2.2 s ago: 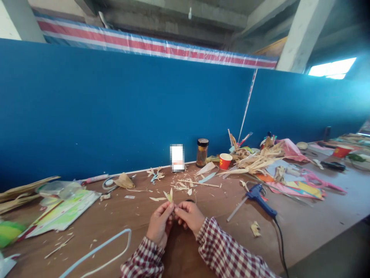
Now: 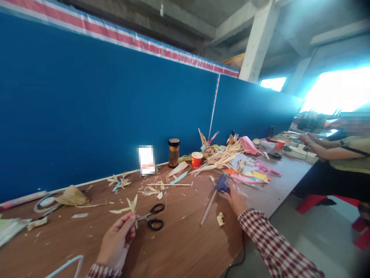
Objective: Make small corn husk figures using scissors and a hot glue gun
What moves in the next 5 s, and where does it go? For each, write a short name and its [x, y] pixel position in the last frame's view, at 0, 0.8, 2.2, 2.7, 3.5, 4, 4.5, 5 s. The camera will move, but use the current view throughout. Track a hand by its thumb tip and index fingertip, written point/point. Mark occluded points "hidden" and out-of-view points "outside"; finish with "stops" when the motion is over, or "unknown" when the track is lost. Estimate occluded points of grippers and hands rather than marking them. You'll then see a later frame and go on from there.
corn husk flower figure: [133, 206] [134, 205] [145, 208] [131, 205] stops
blue hot glue gun: [223, 185] [180, 196] [157, 188] [153, 205] [151, 210] stops
left hand: [138, 217]/[136, 213] [138, 215]/[139, 215] [146, 217]/[148, 218] [135, 213]/[136, 215] stops
right hand: [228, 191]/[228, 190] [182, 205]/[179, 208] [151, 202]/[156, 195] [162, 211]/[157, 224] stops

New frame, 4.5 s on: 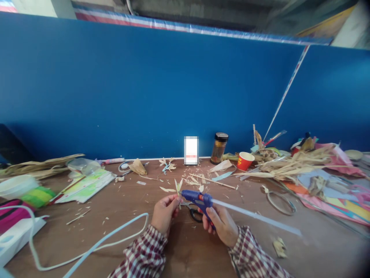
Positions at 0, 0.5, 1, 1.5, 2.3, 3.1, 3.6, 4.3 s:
blue hot glue gun: [200, 202] [200, 202] [200, 201] [201, 200] [200, 201] [201, 200] [201, 200] [268, 203]
right hand: [206, 207]/[200, 213] [207, 206]/[200, 213] [207, 206]/[200, 213] [207, 205]/[200, 211] [207, 206]/[200, 212] [207, 205]/[200, 212] [208, 205]/[200, 211] [275, 216]/[275, 209]

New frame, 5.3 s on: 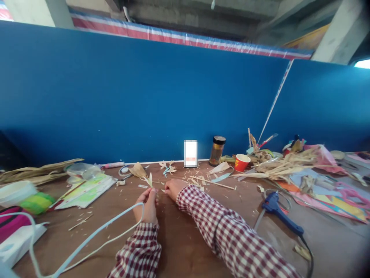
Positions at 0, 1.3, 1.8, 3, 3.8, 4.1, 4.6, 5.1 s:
corn husk flower figure: [150, 181] [188, 193] stops
small corn husk petal: [164, 191] [192, 193] [192, 192] [192, 192] [192, 192] [191, 191] [192, 191] hidden
left hand: [156, 188]/[155, 187] [189, 202]/[188, 201] stops
right hand: [166, 192]/[167, 193] [192, 195]/[193, 196] [191, 196]/[193, 196] [191, 196]/[193, 196] [190, 196]/[193, 196] [190, 197]/[192, 196] [190, 195]/[191, 197] [189, 198]/[190, 200]

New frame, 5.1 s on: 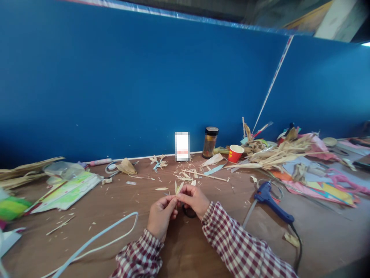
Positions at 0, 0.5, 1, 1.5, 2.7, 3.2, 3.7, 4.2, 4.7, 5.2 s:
left hand: [179, 198]/[179, 199] [180, 198]/[178, 197] [179, 197]/[177, 196] [177, 197]/[176, 193] [176, 196]/[176, 195] [180, 199]/[180, 198] [178, 197]/[178, 195] [174, 196]/[176, 192] stops
right hand: [177, 195]/[179, 196] [178, 193]/[180, 195] [178, 193]/[180, 196] [177, 196]/[178, 197] [179, 195]/[178, 196] [183, 192]/[178, 186] [182, 192]/[181, 193] [176, 203]/[173, 204] stops

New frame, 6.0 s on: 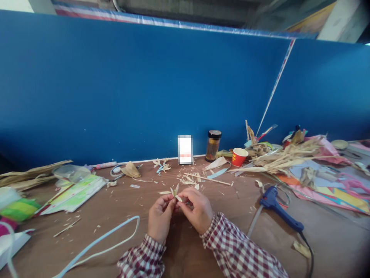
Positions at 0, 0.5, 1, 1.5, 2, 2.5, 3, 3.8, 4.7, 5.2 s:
corn husk flower figure: [175, 193] [175, 193] [172, 191] [175, 192] [178, 193] [179, 194] [177, 193] [176, 193] [165, 188] [172, 190]
left hand: [177, 199]/[174, 197] [178, 199]/[175, 195] [175, 198]/[173, 194] [178, 200]/[176, 196] [180, 202]/[178, 198] [181, 203]/[179, 199] [177, 200]/[175, 197] [178, 200]/[177, 196] [169, 196]/[166, 191] [174, 201]/[173, 196]
right hand: [182, 202]/[179, 199] [183, 200]/[180, 194] [179, 203]/[179, 205] [182, 197]/[182, 189] [182, 199]/[182, 199] [183, 198]/[182, 199] [181, 202]/[178, 203] [185, 194]/[184, 195] [207, 189]/[202, 181] [251, 214]/[245, 207]

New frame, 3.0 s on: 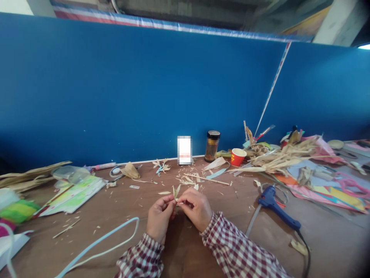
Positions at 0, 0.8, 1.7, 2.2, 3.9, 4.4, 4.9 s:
corn husk flower figure: [176, 193] [176, 193] [165, 188] [172, 190] [174, 191] [175, 191] [177, 193]
blue hot glue gun: [271, 202] [271, 202] [271, 202] [271, 202] [276, 182] [205, 210] [200, 208]
left hand: [177, 200]/[175, 197] [178, 200]/[176, 196] [169, 196]/[166, 191] [174, 201]/[173, 196] [177, 201]/[175, 198] [178, 201]/[176, 199] [179, 202]/[179, 202]
right hand: [181, 202]/[178, 203] [185, 194]/[184, 195] [206, 189]/[201, 181] [250, 213]/[244, 207] [271, 191]/[264, 185] [210, 219]/[207, 233] [206, 215]/[198, 220]

